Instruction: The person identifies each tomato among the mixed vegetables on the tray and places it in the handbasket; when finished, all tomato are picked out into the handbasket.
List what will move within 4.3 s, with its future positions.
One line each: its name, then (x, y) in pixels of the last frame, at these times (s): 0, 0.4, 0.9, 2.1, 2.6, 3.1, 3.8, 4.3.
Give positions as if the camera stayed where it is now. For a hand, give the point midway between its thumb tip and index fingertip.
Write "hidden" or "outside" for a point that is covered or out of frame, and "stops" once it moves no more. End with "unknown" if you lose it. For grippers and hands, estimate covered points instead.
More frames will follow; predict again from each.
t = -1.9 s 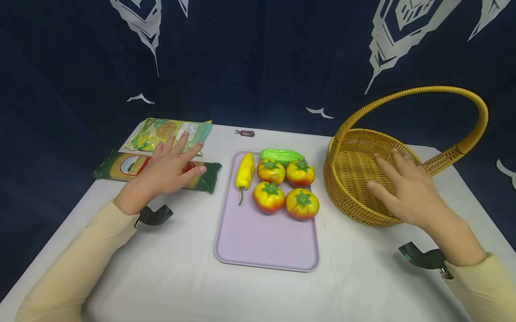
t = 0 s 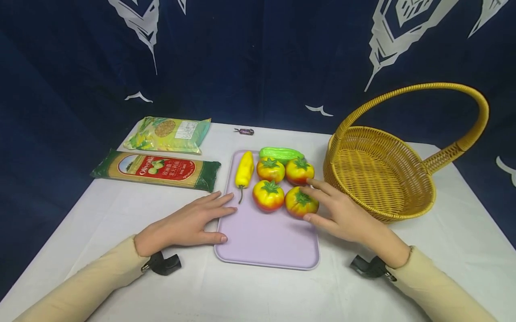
yellow-red tomato: (302, 203) (301, 203) (301, 202) (302, 202) (302, 201) (304, 199) (332, 177) (349, 167)
right hand: (308, 204) (306, 203) (305, 204) (306, 205) (307, 205) (310, 203) (340, 182) (356, 170)

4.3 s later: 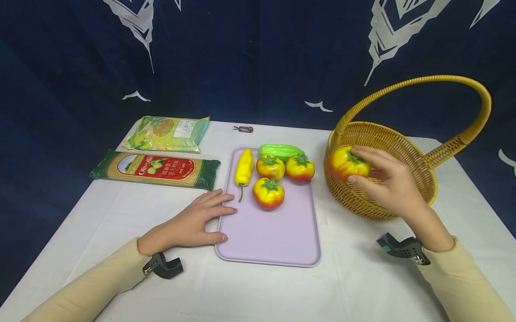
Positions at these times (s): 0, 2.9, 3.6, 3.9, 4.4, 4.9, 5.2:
yellow-red tomato: (350, 164) (354, 171) stops

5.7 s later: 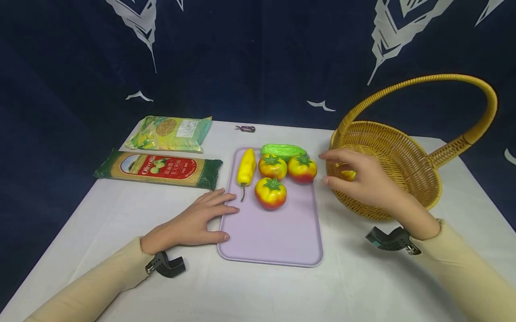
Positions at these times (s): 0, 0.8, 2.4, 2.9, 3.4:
yellow-red tomato: (271, 192) (271, 192) (273, 202) stops
right hand: (327, 170) (288, 188) (280, 205) stops

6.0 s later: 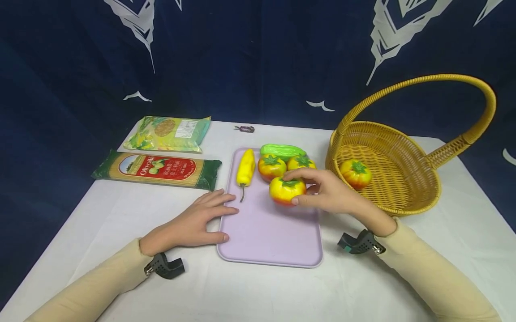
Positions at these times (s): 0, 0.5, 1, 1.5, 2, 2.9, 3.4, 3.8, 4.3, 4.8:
yellow-red tomato: (287, 190) (323, 176) (369, 161) (386, 157) (389, 158) (386, 166) (387, 169) stops
right hand: (294, 192) (330, 177) (378, 162) (395, 155) (396, 155) (389, 162) (388, 165) (389, 167) (393, 166) (397, 167)

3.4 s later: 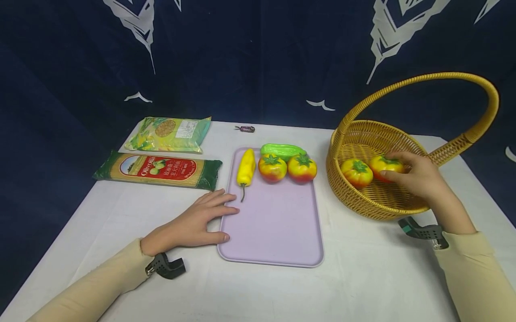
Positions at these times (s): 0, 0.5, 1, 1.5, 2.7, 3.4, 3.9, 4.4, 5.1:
right hand: (389, 164) (390, 166) (394, 165) (398, 166) (399, 165) (397, 164) (397, 163) (400, 155) (410, 143)

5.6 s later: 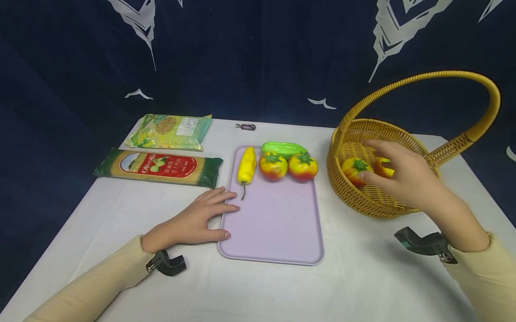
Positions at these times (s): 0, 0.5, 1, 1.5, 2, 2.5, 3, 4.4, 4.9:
right hand: (366, 159) (328, 171) (310, 170) (306, 167) stops

